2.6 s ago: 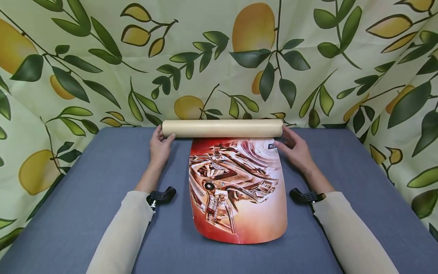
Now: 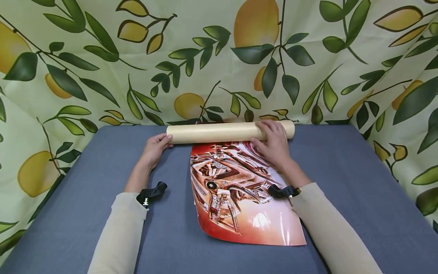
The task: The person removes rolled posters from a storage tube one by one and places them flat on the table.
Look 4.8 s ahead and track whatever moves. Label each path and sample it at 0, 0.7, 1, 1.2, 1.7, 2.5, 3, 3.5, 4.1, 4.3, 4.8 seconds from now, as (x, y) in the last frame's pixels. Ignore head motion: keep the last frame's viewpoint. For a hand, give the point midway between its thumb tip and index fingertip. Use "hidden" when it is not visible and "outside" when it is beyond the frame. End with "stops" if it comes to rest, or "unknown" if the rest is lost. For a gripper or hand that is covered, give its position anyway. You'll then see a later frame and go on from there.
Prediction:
tan cardboard storage tube: (231, 132) (238, 133) (238, 133) (239, 133) (239, 133) (240, 133) (240, 133) (239, 133) (245, 133) (245, 134) (253, 132)
black race car poster with white back: hidden (169, 135) (167, 135) (165, 135) (163, 135) (164, 135) (158, 133) (158, 134) (144, 134) (139, 135) (133, 136)
left hand: (174, 135) (163, 133) (147, 133) (138, 133) (148, 124) (166, 135) (165, 132) (168, 133) (170, 132) (169, 134) (163, 133)
right hand: (257, 131) (261, 129) (262, 129) (262, 130) (262, 130) (263, 130) (263, 130) (263, 130) (265, 133) (266, 132) (274, 132)

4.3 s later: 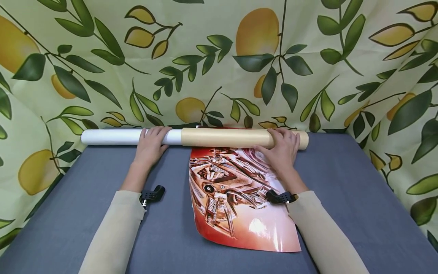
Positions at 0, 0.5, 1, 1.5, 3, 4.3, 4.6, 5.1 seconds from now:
tan cardboard storage tube: (244, 139) (252, 138) (263, 136) (247, 134) (228, 133) stops
black race car poster with white back: (140, 137) (134, 137) (134, 136) (142, 124) (205, 99) (242, 115) (231, 121) (230, 118)
left hand: (170, 136) (163, 136) (162, 134) (162, 119) (224, 92) (267, 99) (256, 104) (248, 103)
right hand: (265, 138) (273, 138) (286, 136) (274, 136) (259, 137) (258, 139) (259, 139) (256, 130)

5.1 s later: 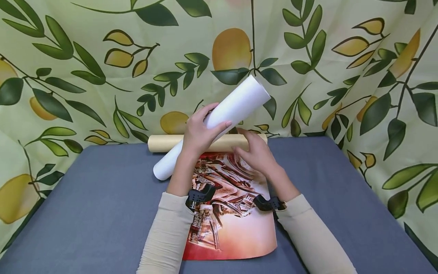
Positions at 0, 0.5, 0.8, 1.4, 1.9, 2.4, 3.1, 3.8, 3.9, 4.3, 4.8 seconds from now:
black race car poster with white back: (211, 129) (207, 128) (205, 127) (209, 131) (220, 136) (218, 124) (221, 121) (221, 117) (221, 117) (222, 111) (218, 108)
left hand: (227, 113) (224, 110) (220, 107) (225, 110) (235, 127) (215, 118) (216, 120) (201, 109) (200, 108) (181, 108) (169, 108)
right hand: (238, 138) (252, 102) (259, 93) (237, 122) (249, 122) (253, 128) (254, 128) (251, 125) (246, 129) (244, 132) (250, 126)

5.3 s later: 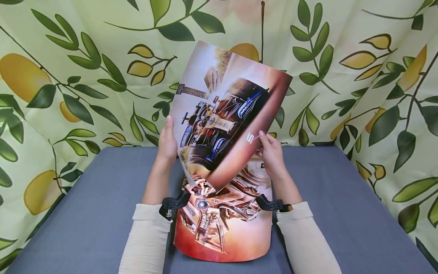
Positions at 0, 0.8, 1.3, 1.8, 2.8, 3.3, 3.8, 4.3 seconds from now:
black race car poster with white back: (224, 119) (224, 145) (228, 163) (230, 167) (229, 175) (227, 175) stops
left hand: (177, 115) (182, 141) (183, 147) (188, 159) (197, 166) stops
right hand: (259, 133) (271, 138) (269, 153) (274, 157) (263, 164) (260, 168) (260, 172) (258, 176)

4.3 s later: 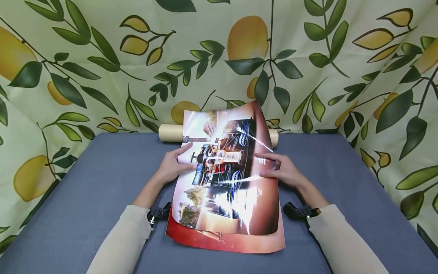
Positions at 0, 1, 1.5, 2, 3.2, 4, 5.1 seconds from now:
left hand: (195, 155) (202, 175) (200, 172) (198, 178) (192, 170) (197, 180) (195, 178)
right hand: (261, 165) (267, 162) (268, 171) (266, 182) (267, 182) (269, 179) (270, 176)

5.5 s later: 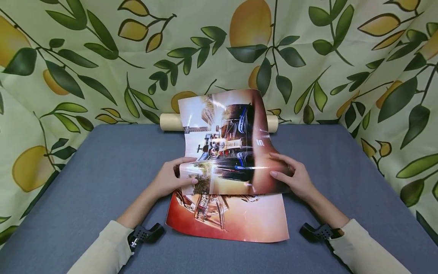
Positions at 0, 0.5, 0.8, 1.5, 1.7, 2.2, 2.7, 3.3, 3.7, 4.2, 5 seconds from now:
black race car poster with white back: (228, 145) (231, 143) (234, 145) (233, 151) (232, 157) (229, 163) (229, 164) (230, 161) (229, 163) (230, 165) (230, 169)
left hand: (198, 169) (198, 170) (197, 167) (195, 165) (191, 158) stops
right hand: (274, 165) (277, 159) (277, 157) (276, 150) (274, 153) stops

